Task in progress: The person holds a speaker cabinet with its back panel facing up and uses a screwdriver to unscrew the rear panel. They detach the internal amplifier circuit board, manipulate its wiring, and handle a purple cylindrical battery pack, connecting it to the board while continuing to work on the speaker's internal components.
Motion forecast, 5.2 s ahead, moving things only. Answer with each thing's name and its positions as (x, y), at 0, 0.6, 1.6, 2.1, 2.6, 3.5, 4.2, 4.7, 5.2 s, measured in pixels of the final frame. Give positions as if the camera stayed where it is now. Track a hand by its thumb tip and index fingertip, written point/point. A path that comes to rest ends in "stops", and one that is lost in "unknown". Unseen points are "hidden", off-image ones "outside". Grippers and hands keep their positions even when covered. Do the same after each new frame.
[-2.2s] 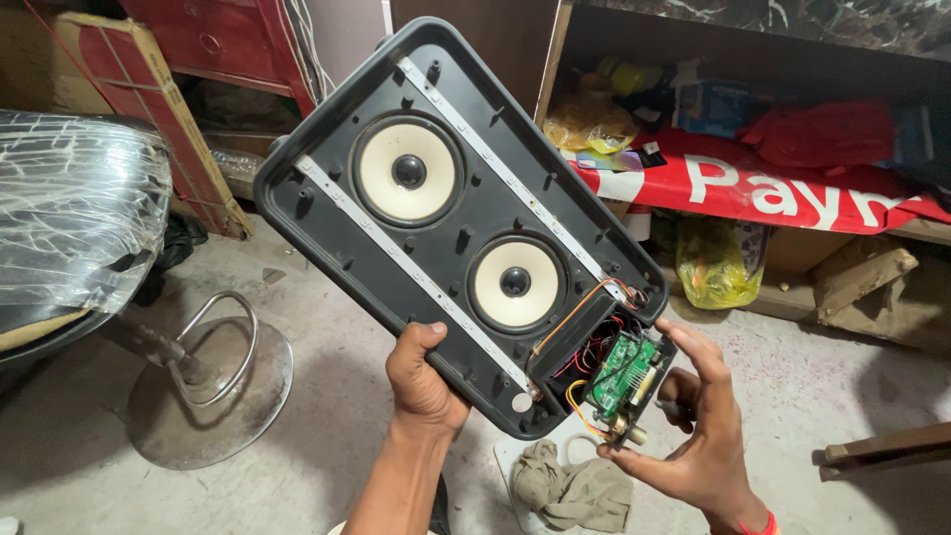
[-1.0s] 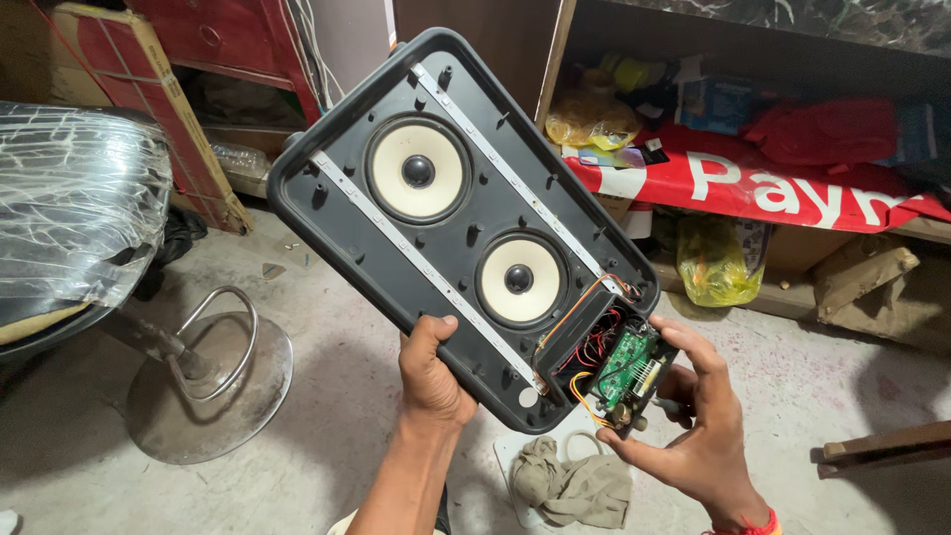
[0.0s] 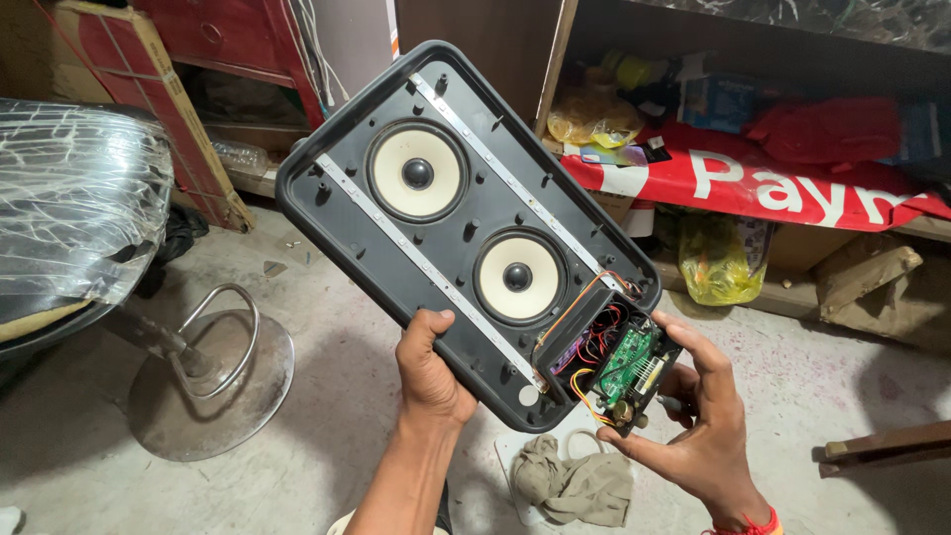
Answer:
black speaker cabinet: (467, 233) (466, 231) (493, 239) (499, 238) (510, 238) (499, 239) (500, 261) (511, 279) (508, 271)
green amplifier board with control panel: (635, 372) (628, 372) (648, 402) (650, 407) (652, 420) (645, 409) (644, 389) (632, 371) (646, 371)
purple cylindrical battery: (565, 358) (563, 358) (582, 375) (587, 383) (585, 383) (583, 383) (579, 381) (575, 384) (599, 382)
black screwdriver: (672, 403) (665, 401) hidden hidden hidden (701, 370) (701, 376) (708, 378) (708, 361)
left hand: (447, 312)/(464, 280) (447, 315)/(467, 282) (441, 315)/(469, 284) (455, 320)/(482, 298) (466, 324)/(495, 301) (459, 320)/(486, 301) (454, 309)/(489, 291) (452, 301)/(492, 289) (482, 326)/(505, 308)
right hand: (603, 433)/(671, 331) (598, 443)/(665, 328) (648, 393)/(632, 390) (661, 373)/(637, 371) (666, 376)/(642, 384) (680, 363)/(655, 353) (660, 363)/(652, 352) (659, 364)/(654, 349) (654, 363)/(656, 344)

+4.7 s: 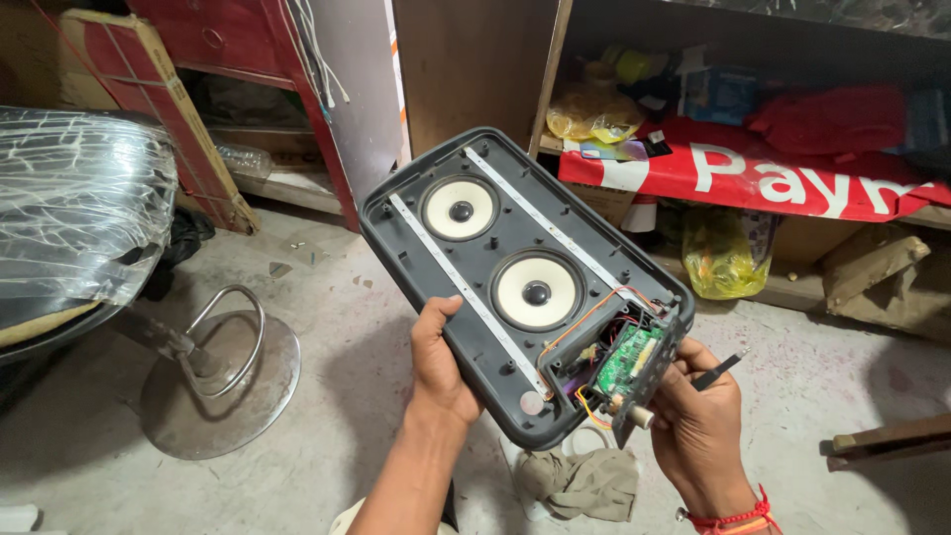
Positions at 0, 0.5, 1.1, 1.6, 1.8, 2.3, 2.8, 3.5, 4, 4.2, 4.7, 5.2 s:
black speaker cabinet: (514, 275) (510, 267) (533, 244) (529, 234) (528, 232) (525, 225) (485, 217) (494, 224) (501, 239) (498, 240) (478, 224) (499, 246)
green amplifier board with control panel: (636, 366) (650, 366) (656, 375) (644, 379) (643, 380) (641, 376) (620, 342) (652, 347) (666, 338) (668, 339) (643, 338) (644, 335)
purple cylindrical battery: (578, 379) (602, 377) (607, 368) (595, 366) (596, 368) (599, 362) (574, 344) (580, 346) (590, 345) (589, 345) (572, 333) (584, 347)
black screwdriver: (713, 373) (713, 356) (729, 367) (709, 366) (707, 366) (707, 361) (685, 385) (709, 366) (726, 351) (722, 347) (685, 355) (680, 350)
left hand: (455, 297)/(496, 285) (485, 321)/(508, 303) (503, 313)/(536, 306) (498, 317)/(539, 308) (506, 323)/(538, 313) (509, 327)/(539, 313) (497, 322)/(518, 304) (497, 320)/(530, 304) (506, 316)/(534, 304) (506, 315)/(532, 304) (496, 311)/(514, 287) (509, 310)/(530, 298)
right hand: (664, 359)/(659, 344) (659, 358)/(661, 339) (670, 362)/(675, 340) (655, 367)/(666, 357) (654, 367)/(664, 356) (660, 362)/(666, 343) (608, 407)/(685, 296) (634, 403)/(696, 296) (674, 383)/(695, 291) (682, 388)/(691, 289) (632, 408)/(673, 286) (638, 385)/(671, 297)

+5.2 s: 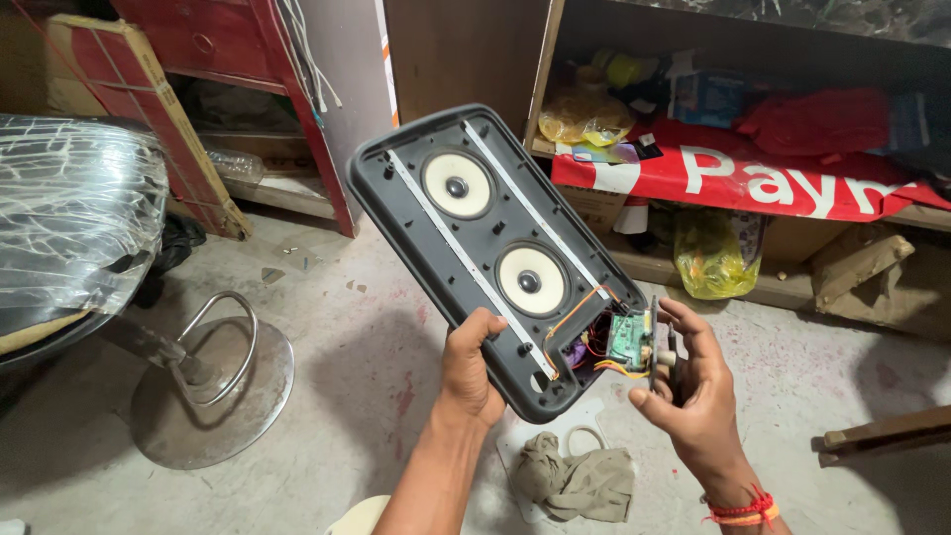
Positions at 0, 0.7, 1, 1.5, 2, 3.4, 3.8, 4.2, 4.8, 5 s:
black speaker cabinet: (492, 253) (532, 312) (531, 311) (529, 332) (544, 327) (532, 261) (524, 259) (509, 258) (497, 235) (496, 230)
green amplifier board with control panel: (636, 342) (632, 358) (629, 359) (625, 355) (640, 329) (666, 337) (659, 338) (627, 373) (609, 364) (626, 363)
black screwdriver: (672, 357) hidden hidden hidden (716, 349) (734, 352) (722, 349) (690, 349) (645, 369) (665, 370)
left hand: (501, 317)/(522, 305) (535, 341)/(546, 333) (535, 342)/(547, 333) (530, 346)/(540, 341) (529, 338)/(548, 332) (526, 339)/(552, 335) (528, 339)/(541, 315) (526, 335)/(530, 318) (510, 330)/(516, 309) (498, 331)/(509, 296)
right hand: (630, 392)/(663, 303) (645, 354)/(641, 347) (645, 353)/(635, 355) (644, 355)/(632, 362) (670, 349)/(673, 329) (687, 352)/(692, 321) (679, 350)/(677, 328) (656, 363)/(659, 345) (599, 417)/(631, 324) (617, 409)/(640, 320)

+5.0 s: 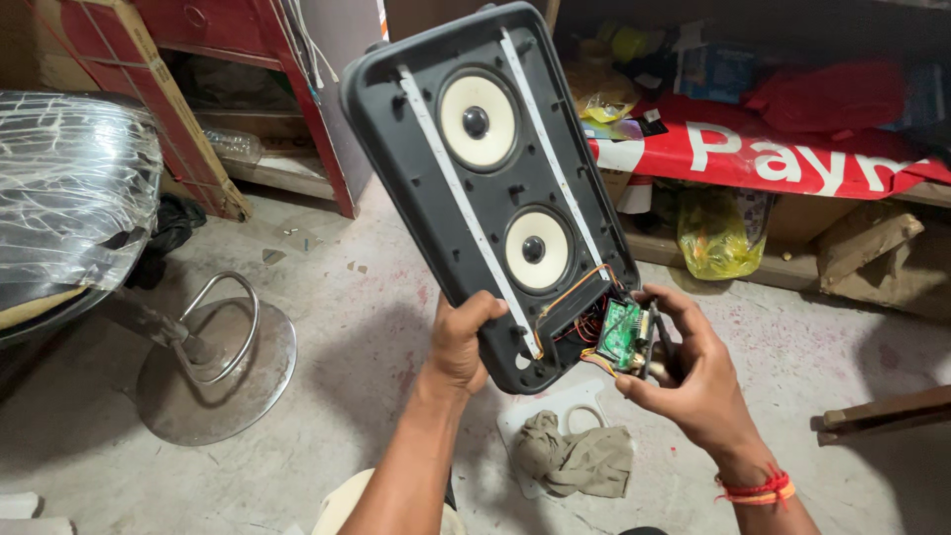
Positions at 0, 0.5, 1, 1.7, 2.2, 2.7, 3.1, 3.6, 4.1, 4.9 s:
black speaker cabinet: (495, 201) (457, 175) (443, 181) (457, 195) (513, 215) (533, 224) (537, 227) (530, 219) (538, 220) (539, 222)
green amplifier board with control panel: (627, 336) (625, 337) (603, 314) (601, 330) (613, 389) (610, 407) (623, 406) (625, 399) (628, 402) (636, 399)
black screwdriver: (666, 342) (678, 351) (726, 315) (676, 337) (611, 357) (599, 362) (613, 354) (626, 356) (624, 351) (631, 346)
left hand: (497, 304)/(509, 269) (446, 292)/(477, 273) (426, 284)/(449, 253) (459, 286)/(483, 270) (503, 307)/(517, 274) (519, 313)/(532, 289) (522, 315)/(538, 287) (515, 311)/(529, 277) (518, 312)/(532, 288) (522, 311)/(535, 286)
right hand: (618, 382)/(641, 293) (627, 411)/(680, 291) (730, 320)/(733, 306) (667, 341)/(668, 323) (608, 368)/(609, 345) (595, 371)/(588, 350) (618, 361)/(614, 348) (620, 359)/(617, 347) (631, 348)/(622, 349) (650, 338)/(637, 339)

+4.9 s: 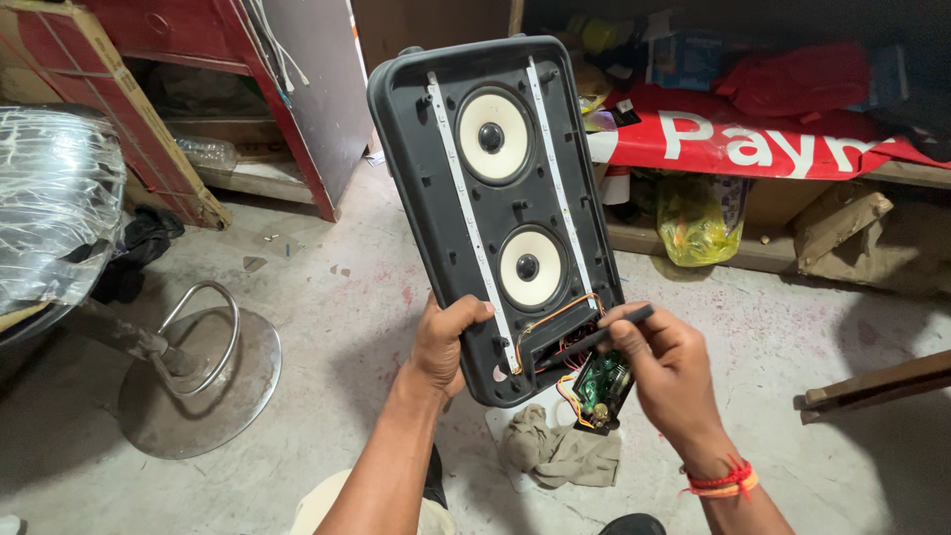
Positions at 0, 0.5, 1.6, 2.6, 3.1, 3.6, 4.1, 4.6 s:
black speaker cabinet: (499, 217) (524, 228) (486, 204) (445, 197) (440, 197) (439, 193) (456, 201) (461, 203)
green amplifier board with control panel: (602, 388) (604, 407) (610, 364) (590, 313) (592, 322) (590, 323) (586, 317) (568, 350)
purple cylindrical battery: hidden (545, 382) (552, 358) (536, 332) (538, 329) (538, 329) (531, 340) (535, 340)
black screwdriver: (597, 336) (592, 357) (677, 326) (604, 354) (642, 340) (714, 314) (565, 363) hidden
left hand: (486, 307)/(500, 281) (496, 318)/(511, 281) (483, 307)/(495, 277) (463, 293)/(465, 269) (460, 289)/(461, 263) (463, 291)/(467, 266) (473, 293)/(476, 279) (475, 295)/(482, 277)
right hand: (615, 326)/(604, 328) (606, 330)/(597, 345) (707, 311)/(684, 316) (570, 348)/(579, 352) (603, 338)/(607, 342) (658, 306)/(673, 297) (525, 376)/(539, 335) (533, 355)/(543, 331)

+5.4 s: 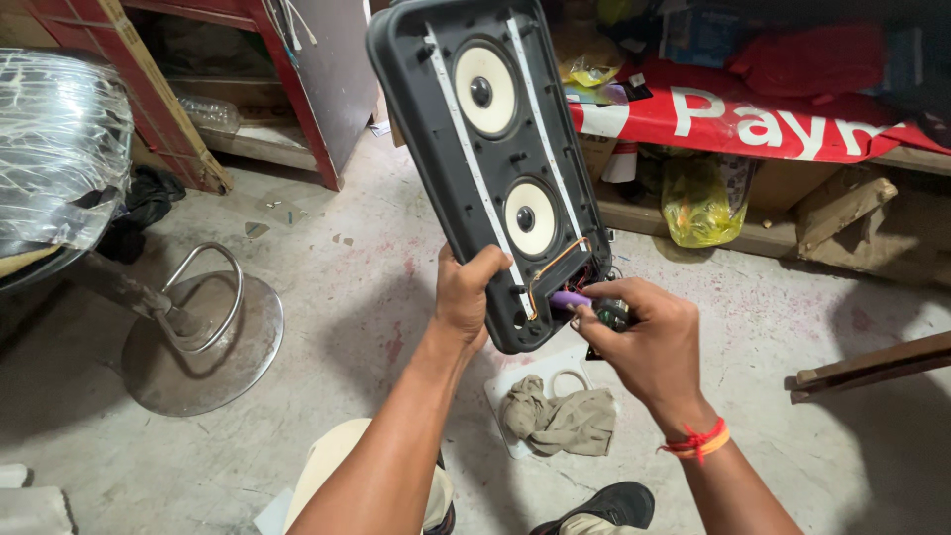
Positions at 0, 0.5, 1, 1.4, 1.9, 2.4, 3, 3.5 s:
black speaker cabinet: (495, 175) (475, 184) (457, 171) (456, 164) (444, 166) (458, 165) (459, 163) (422, 179)
green amplifier board with control panel: (609, 315) (646, 294) (646, 278) (645, 276) (635, 269) (643, 270) (645, 280) (604, 234)
purple cylindrical battery: (572, 302) (632, 309) (620, 331) (618, 330) (611, 316) (626, 320) (590, 343) (573, 295)
black screwdriver: hidden (730, 327) (700, 385) (719, 365) (657, 371) (654, 359) (644, 378) (646, 371)
left hand: (503, 256)/(509, 241) (489, 261)/(505, 245) (477, 267)/(501, 248) (476, 266)/(490, 234) (482, 271)/(481, 234) (495, 271)/(498, 239) (446, 263)/(465, 230) (431, 254)/(443, 226)
right hand: (581, 309)/(588, 289) (661, 322)/(667, 300) (643, 356)/(654, 341) (672, 345)/(685, 332) (647, 334)/(616, 338) (652, 332)/(623, 332) (607, 372)/(600, 359) (598, 341)/(607, 306)

